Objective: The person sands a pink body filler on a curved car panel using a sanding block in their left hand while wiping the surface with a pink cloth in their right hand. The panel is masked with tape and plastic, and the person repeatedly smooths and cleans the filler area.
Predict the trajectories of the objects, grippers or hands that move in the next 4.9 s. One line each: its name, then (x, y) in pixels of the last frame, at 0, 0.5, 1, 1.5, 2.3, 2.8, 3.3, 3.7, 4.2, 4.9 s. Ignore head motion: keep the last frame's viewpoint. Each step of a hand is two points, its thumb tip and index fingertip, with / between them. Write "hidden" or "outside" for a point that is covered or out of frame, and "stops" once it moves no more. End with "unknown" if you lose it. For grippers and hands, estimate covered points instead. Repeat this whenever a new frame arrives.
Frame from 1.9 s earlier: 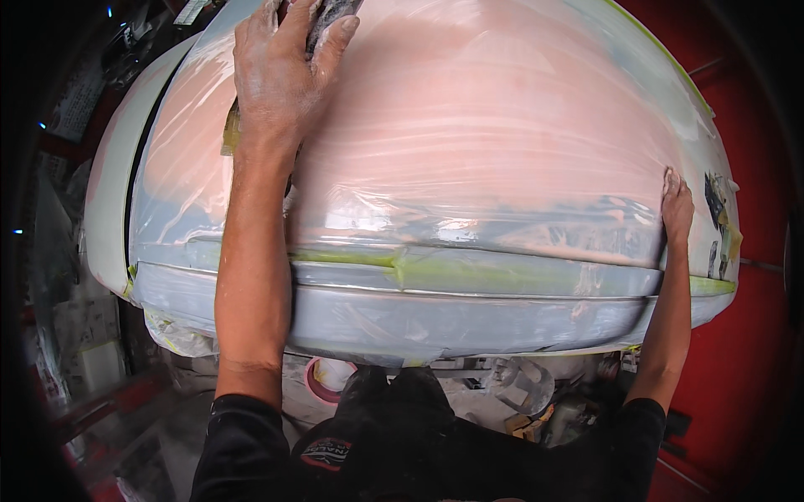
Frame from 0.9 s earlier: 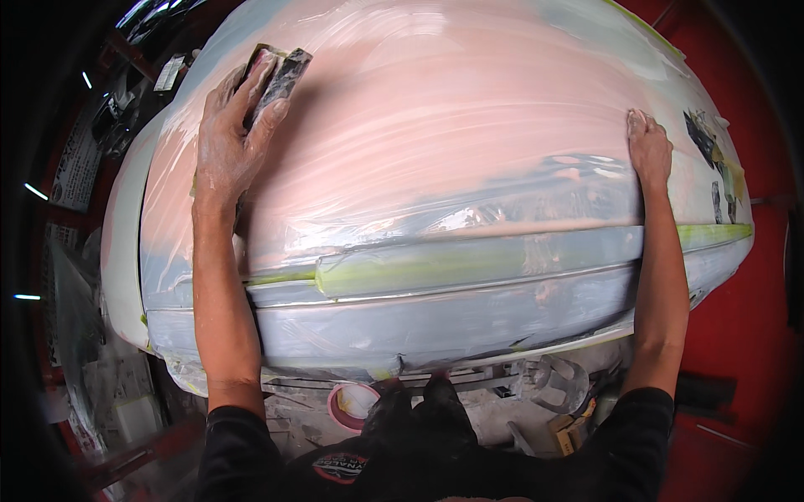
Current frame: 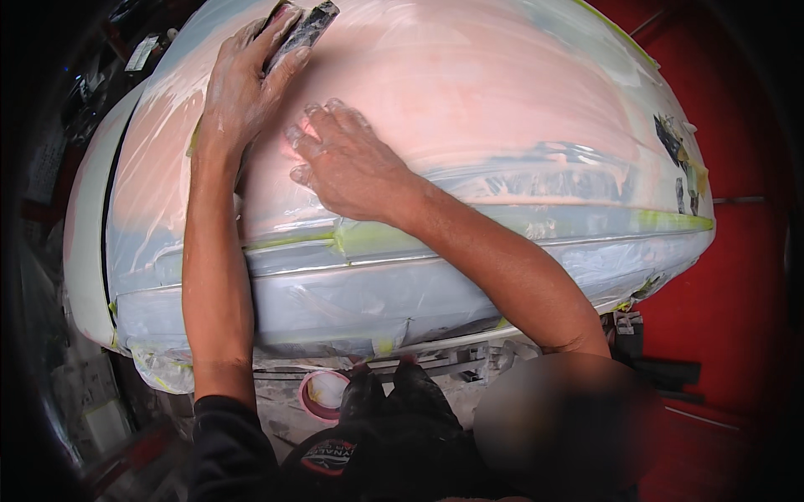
sanding block with sandpaper: (276, 53) (268, 68) (251, 80) (280, 47) (376, 104) (443, 118) (414, 143) (484, 72) (514, 73) (497, 76)
small pink cloth: (309, 133) (387, 126) (624, 158) (326, 122) (617, 139) (604, 125) (607, 125) (607, 122) (606, 121) (611, 126)
left hand: (302, 53)/(289, 14) (298, 52)/(288, 14) (310, 50)/(291, 12) (302, 49)/(289, 10) (406, 135)/(412, 83) (461, 148)/(475, 112) (429, 179)/(443, 136) (510, 95)/(515, 66) (538, 97)/(542, 73) (513, 100)/(520, 76)
right hand: (296, 171)/(295, 131) (388, 144)/(381, 119) (623, 144)/(623, 142) (326, 146)/(322, 114) (616, 128)/(619, 125) (605, 115)/(609, 113) (609, 116)/(612, 114) (609, 115)/(611, 111) (608, 115)/(611, 112) (614, 119)/(615, 116)

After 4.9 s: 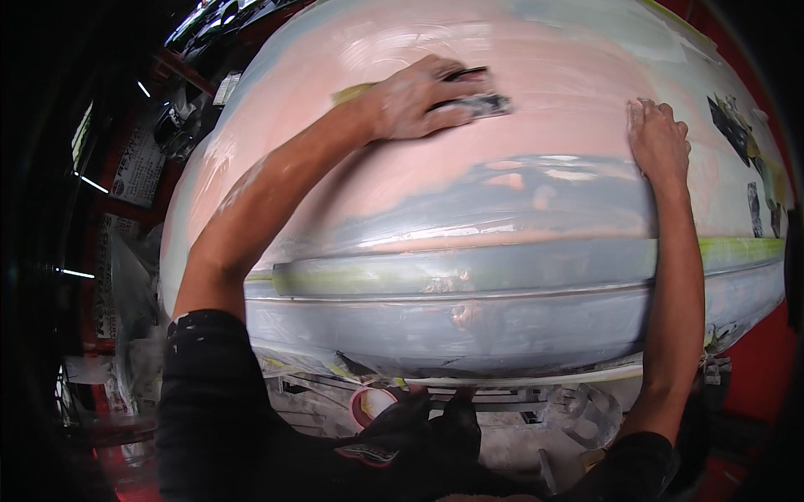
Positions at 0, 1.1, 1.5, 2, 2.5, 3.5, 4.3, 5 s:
sanding block with sandpaper: (446, 97) (457, 97) (460, 68) (439, 80) (403, 103) (415, 88) (410, 106) (416, 67)
left hand: (469, 119)/(481, 86) (481, 119)/(493, 87) (499, 83)/(504, 55) (478, 93)/(477, 63) (442, 114)/(443, 80) (455, 91)/(446, 64) (440, 122)/(452, 86) (450, 78)/(452, 47)

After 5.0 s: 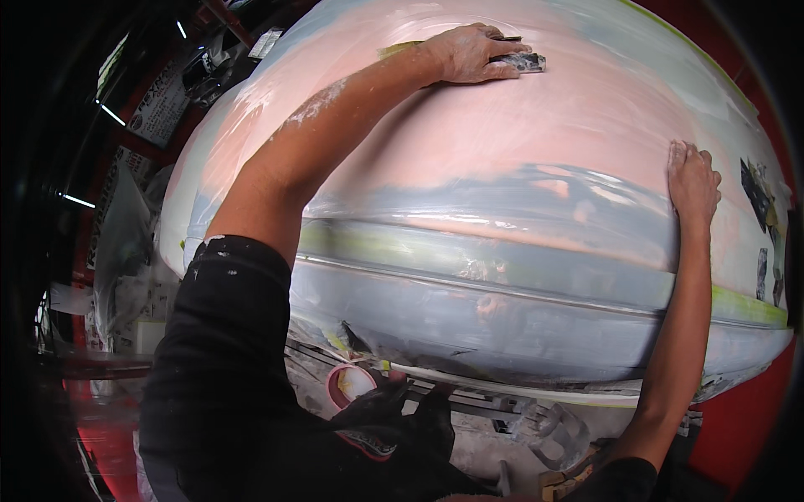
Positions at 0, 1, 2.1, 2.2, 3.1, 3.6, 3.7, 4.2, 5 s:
sanding block with sandpaper: (487, 55) (407, 142) (419, 154) (450, 103) (428, 123) (462, 104) (511, 88) (526, 88) (600, 92)
left hand: (519, 76)/(526, 47) (430, 178)/(452, 139) (444, 186)/(468, 150) (482, 133)/(497, 96) (453, 156)/(475, 119) (494, 129)/(508, 96) (540, 121)/(552, 90) (545, 121)/(561, 92) (629, 124)/(631, 96)

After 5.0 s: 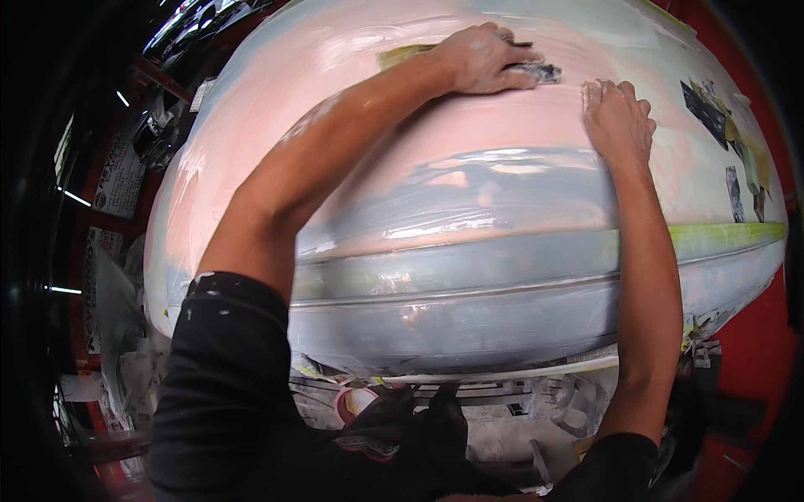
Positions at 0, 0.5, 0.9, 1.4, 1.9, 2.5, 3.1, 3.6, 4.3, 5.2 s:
sanding block with sandpaper: (495, 64) (461, 61) (438, 43) (391, 56) (358, 69) (339, 117) (324, 93) (325, 88) (326, 48) (221, 141)
small pink cloth: (594, 100) (593, 99) (592, 95) (590, 96) (592, 96) (609, 106) (608, 105) (609, 107) (603, 101) (584, 64)
left hand: (533, 85)/(531, 56) (498, 82)/(499, 47) (479, 62)/(474, 35) (427, 62)/(418, 35) (390, 70)/(383, 47) (370, 126)/(365, 88) (355, 90)/(350, 64) (355, 80)/(348, 57) (353, 39)/(342, 32) (244, 122)/(220, 102)
right hand: (595, 89)/(602, 89) (592, 86)/(601, 89) (591, 84)/(602, 86) (586, 85)/(598, 85) (585, 87)/(598, 87) (602, 90)/(616, 91) (603, 91)/(615, 93) (605, 92)/(619, 94) (598, 88)/(608, 87) (572, 52)/(602, 58)

